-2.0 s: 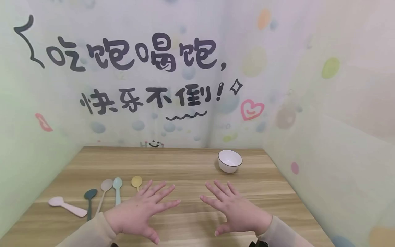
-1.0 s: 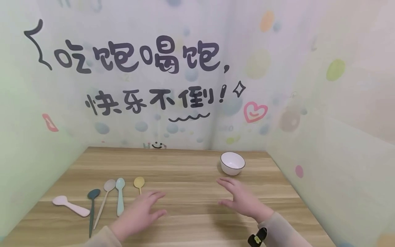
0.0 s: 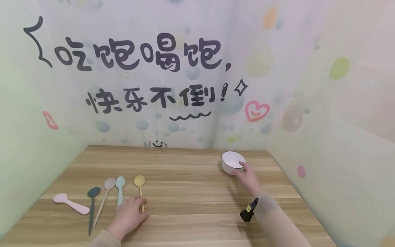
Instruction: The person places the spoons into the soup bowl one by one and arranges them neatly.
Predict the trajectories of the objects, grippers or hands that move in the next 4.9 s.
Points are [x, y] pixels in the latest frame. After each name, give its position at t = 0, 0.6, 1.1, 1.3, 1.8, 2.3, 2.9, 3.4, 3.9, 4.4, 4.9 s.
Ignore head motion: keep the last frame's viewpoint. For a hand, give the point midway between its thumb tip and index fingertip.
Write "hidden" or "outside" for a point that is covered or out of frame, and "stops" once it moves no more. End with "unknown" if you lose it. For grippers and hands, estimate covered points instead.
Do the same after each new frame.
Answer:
white bowl with dark rim: [233, 163] [233, 163] [233, 162] [233, 162] [233, 163] [229, 164] [223, 167] [211, 174] [201, 181] [191, 191] [186, 197]
right hand: [235, 165] [239, 162] [238, 164] [238, 164] [236, 165] [233, 167] [227, 171] [217, 178] [208, 185] [200, 193] [196, 200]

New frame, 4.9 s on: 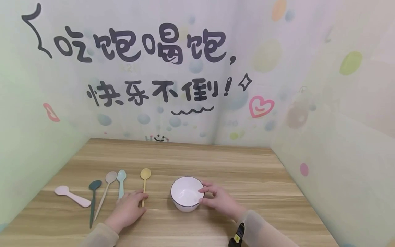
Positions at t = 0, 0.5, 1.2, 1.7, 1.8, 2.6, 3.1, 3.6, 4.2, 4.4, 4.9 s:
yellow spoon: [144, 185] [144, 185] [144, 185] [145, 185] [145, 185] [154, 186] [155, 187] [154, 187] [155, 185] [155, 184] [158, 182]
left hand: [147, 202] [147, 202] [146, 191] [144, 186] [144, 186] [151, 191] [150, 191] [150, 191] [150, 189] [150, 188] [152, 186]

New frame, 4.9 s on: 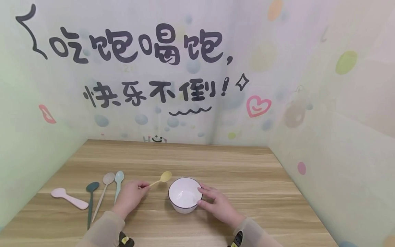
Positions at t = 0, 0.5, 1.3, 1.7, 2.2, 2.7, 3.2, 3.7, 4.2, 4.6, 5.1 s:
yellow spoon: [156, 183] [159, 181] [166, 183] [170, 184] [174, 186] [175, 187] [177, 189] [178, 189] [180, 190] stops
left hand: [150, 187] [152, 186] [159, 185] [163, 186] [168, 186] [171, 187] [172, 186] [174, 186] [176, 186] [179, 181] [179, 180]

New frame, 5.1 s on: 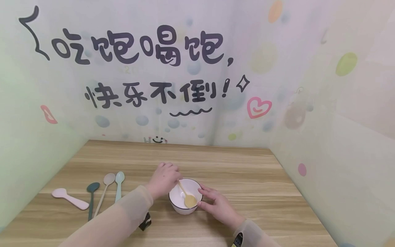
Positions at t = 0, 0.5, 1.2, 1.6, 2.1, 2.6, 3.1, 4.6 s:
light blue spoon: [118, 189] [118, 189] [118, 189] [118, 189] [118, 189] [118, 189] [123, 189] [131, 188]
left hand: [179, 180] [178, 179] [161, 179] [150, 181] [139, 182] [126, 181] [119, 184] [126, 192]

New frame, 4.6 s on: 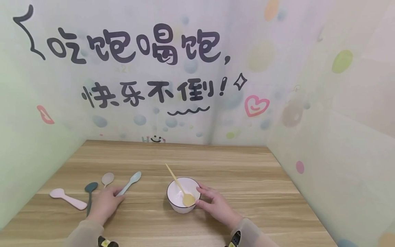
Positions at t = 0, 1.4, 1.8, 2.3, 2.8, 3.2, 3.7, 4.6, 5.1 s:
light blue spoon: [127, 187] [128, 187] [129, 187] [129, 187] [131, 183] [142, 179] [153, 179] [170, 187] [174, 188]
left hand: [124, 191] [124, 193] [124, 193] [124, 193] [124, 191] [134, 187] [144, 185] [162, 188] [166, 188]

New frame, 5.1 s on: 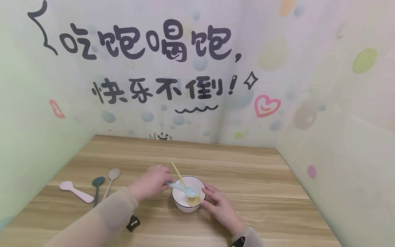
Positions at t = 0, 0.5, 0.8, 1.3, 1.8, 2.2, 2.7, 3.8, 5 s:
left hand: [171, 187] [173, 186] [175, 185] [176, 183] [177, 180] [177, 180] [170, 173] [137, 172] [110, 179]

